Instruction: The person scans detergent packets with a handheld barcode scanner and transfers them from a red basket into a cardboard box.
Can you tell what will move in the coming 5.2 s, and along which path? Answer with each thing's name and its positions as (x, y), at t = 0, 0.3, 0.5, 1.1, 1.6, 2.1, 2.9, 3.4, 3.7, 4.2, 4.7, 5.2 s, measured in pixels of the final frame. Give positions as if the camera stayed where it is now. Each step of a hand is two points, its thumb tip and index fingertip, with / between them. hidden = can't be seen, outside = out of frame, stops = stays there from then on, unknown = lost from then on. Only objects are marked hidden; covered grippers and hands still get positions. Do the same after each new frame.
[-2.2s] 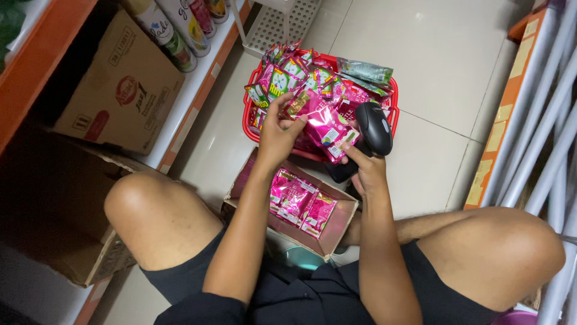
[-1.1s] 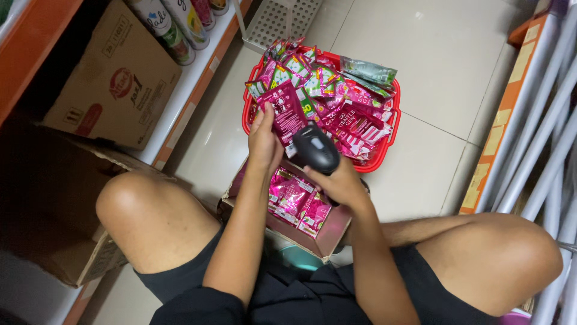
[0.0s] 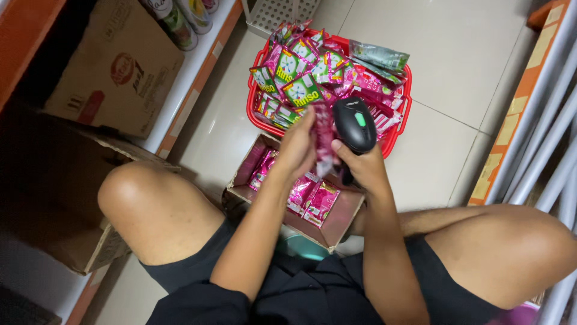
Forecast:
black handheld barcode scanner: (354, 127) (373, 121) (382, 120) (385, 123) (394, 120) (411, 123) (419, 134) (416, 132) (414, 131) (414, 126) (376, 127) (362, 130)
pink Gentle Gen detergent packet: (323, 137) (347, 139) (344, 142) (320, 201) stops
pink Gentle Gen detergent packet: hidden hidden hidden hidden hidden (374, 100) (374, 100) (370, 100) (374, 101) (370, 105) (341, 130) (317, 146)
left hand: (311, 108)/(324, 108) (331, 113)/(330, 100) (336, 141)/(323, 117) (310, 200)/(315, 196) (312, 202)/(313, 199) (317, 207)/(313, 201) (355, 126)/(356, 114) (355, 115)/(345, 96) (356, 107)/(352, 106) (356, 98)/(354, 94) (321, 95)/(333, 91) (316, 150)/(316, 123)
right hand: (329, 142)/(337, 140) (332, 138)/(352, 118) (340, 134)/(361, 118) (365, 128)/(368, 133) (372, 125)/(373, 130) (387, 125)/(386, 130) (395, 139)/(396, 139) (392, 137)/(393, 138) (390, 135)/(391, 135) (389, 127)/(391, 127) (350, 141)/(363, 130) (337, 147)/(346, 137)

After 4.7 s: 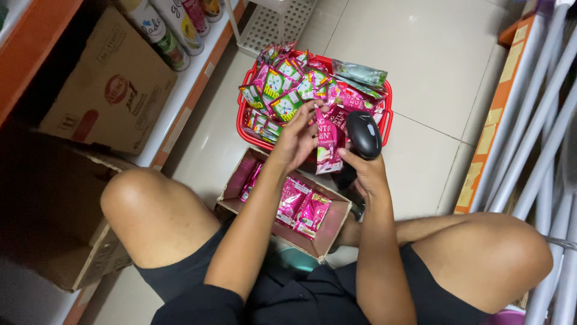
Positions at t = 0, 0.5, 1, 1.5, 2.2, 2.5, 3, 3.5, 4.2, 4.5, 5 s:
black handheld barcode scanner: (362, 137) (349, 141) (347, 142) (355, 137) (398, 143) (391, 146) (393, 146) (397, 143) (394, 143) (395, 143) (381, 139)
pink Gentle Gen detergent packet: (329, 141) (308, 156) (296, 205) stops
pink Gentle Gen detergent packets: hidden hidden hidden hidden (344, 128) (344, 128) (344, 128) (350, 131) (348, 136) (351, 145) (355, 145)
left hand: (308, 109)/(320, 105) (306, 160)/(305, 135) (289, 202)/(292, 200) (294, 206)/(291, 204) (311, 212)/(306, 210) (331, 196)/(339, 202) (343, 131)/(333, 110) (340, 137)/(339, 131) (339, 134)/(331, 133) (341, 145)/(335, 143) (350, 143)/(343, 139)
right hand: (338, 151)/(350, 141) (326, 157)/(335, 147) (326, 153)/(329, 149) (334, 146)/(337, 142) (373, 141)/(378, 143) (366, 147)/(371, 148) (368, 147)/(371, 148) (374, 144)/(377, 145) (373, 143)/(376, 146) (373, 142)/(377, 146) (364, 143)/(369, 146)

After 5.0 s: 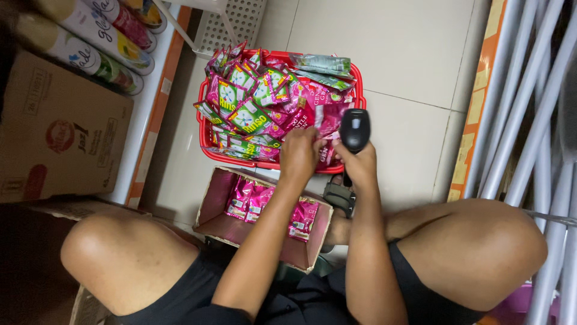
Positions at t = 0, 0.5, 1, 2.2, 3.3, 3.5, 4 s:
black handheld barcode scanner: (354, 133) (370, 130) (383, 132) (334, 133) (294, 156) (290, 156) (308, 147)
pink Gentle Gen detergent packets: (326, 144) (330, 125) (343, 118) (300, 140) (241, 171) (242, 168) (262, 153)
left hand: (321, 143)/(313, 140) (313, 117)/(310, 120) (294, 129)/(294, 129) (290, 136)/(291, 123) (232, 148)/(240, 122) (231, 145)/(243, 122) (261, 157)/(251, 147)
right hand: (337, 140)/(343, 141) (342, 138)/(349, 140) (356, 133)/(364, 132) (310, 146)/(316, 138) (278, 177)/(282, 158) (274, 181)/(280, 162) (285, 164)/(296, 152)

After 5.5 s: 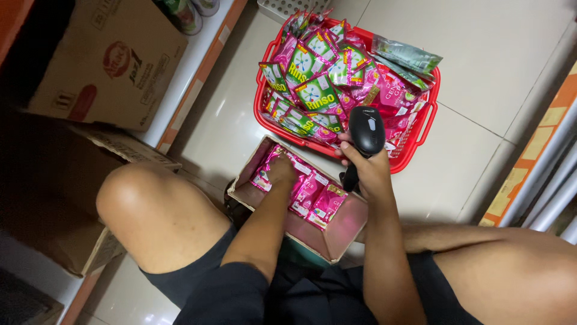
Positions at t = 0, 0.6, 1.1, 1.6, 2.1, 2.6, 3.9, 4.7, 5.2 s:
black handheld barcode scanner: (366, 134) (381, 134) (433, 146) (437, 151) (437, 147) (441, 139) (358, 140) (360, 137) (396, 133)
pink Gentle Gen detergent packets: (287, 177) (282, 177) (282, 203) (282, 203) (282, 203) (282, 203) (282, 203) hidden hidden
pink Gentle Gen detergent packet: hidden hidden (389, 141) (389, 141) (388, 133) (394, 113) (316, 173) (279, 180) (285, 176)
left hand: (296, 177)/(283, 159) (297, 177)/(292, 170) (331, 207)/(324, 203) (353, 158)/(362, 151) (379, 132)/(386, 133) (392, 95)/(396, 80) (337, 155)/(339, 162) (282, 168)/(283, 163) (279, 165)/(280, 164)
right hand: (342, 143)/(346, 133) (355, 141)/(358, 132) (400, 146)/(407, 143) (407, 155)/(413, 150) (410, 149)/(414, 146) (409, 135)/(421, 124) (326, 163)/(346, 143) (338, 152)/(349, 149) (374, 140)/(410, 118)

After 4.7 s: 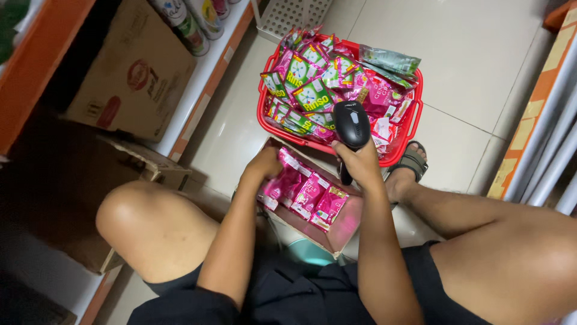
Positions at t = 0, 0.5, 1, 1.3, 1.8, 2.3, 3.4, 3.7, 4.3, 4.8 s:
black handheld barcode scanner: (352, 127) (384, 122) (403, 125) (420, 131) (421, 134) (422, 135) (398, 127) (372, 130) (362, 134) (331, 148)
pink Gentle Gen detergent packet: (281, 179) (287, 176) (287, 179) (288, 181) (294, 184) stops
pink Gentle Gen detergent packet: (378, 96) (378, 96) (378, 96) (378, 96) (378, 96) (381, 95) (347, 112) (331, 120) (329, 105) (324, 97)
left hand: (284, 167)/(284, 163) (281, 166)/(282, 166) (289, 175)/(278, 158) (291, 191)/(275, 168) (337, 198)/(334, 200) (371, 114)/(363, 99) (323, 106)/(319, 100) (302, 106)/(306, 92) (318, 105)/(325, 95) (310, 102)/(316, 93)
right hand: (334, 143)/(343, 139) (365, 130)/(395, 109) (383, 129)/(416, 112) (397, 133)/(431, 123) (401, 132)/(429, 126) (402, 131)/(427, 127) (379, 128)/(393, 123) (346, 137)/(372, 121) (341, 144)/(377, 113) (323, 162)/(339, 128)

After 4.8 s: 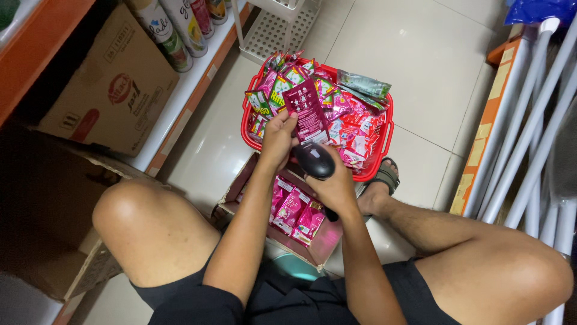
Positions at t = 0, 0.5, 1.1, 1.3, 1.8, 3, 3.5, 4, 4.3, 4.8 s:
black handheld barcode scanner: (315, 162) (321, 158) (350, 147) (349, 148) (346, 149) (329, 149) (379, 147) (393, 149) (396, 151) (386, 153)
pink Gentle Gen detergent packet: (307, 114) (308, 114) (310, 157) (311, 170) (293, 185) (270, 193) (263, 190) stops
left hand: (293, 118)/(299, 110) (295, 119)/(301, 111) (314, 135)/(320, 148) (320, 144)/(324, 171) (300, 179)/(295, 179) (269, 189)/(259, 177) (273, 206)/(258, 177) (303, 216)/(300, 214) (339, 171)/(342, 170) (336, 147)/(335, 148)
right hand: (307, 175)/(322, 143) (309, 171)/(328, 140) (332, 151)/(356, 130) (329, 151)/(349, 132) (326, 155)/(347, 134) (313, 161)/(333, 129) (359, 149)/(387, 133) (374, 147)/(400, 140) (377, 148)/(403, 142) (371, 153)/(390, 146)

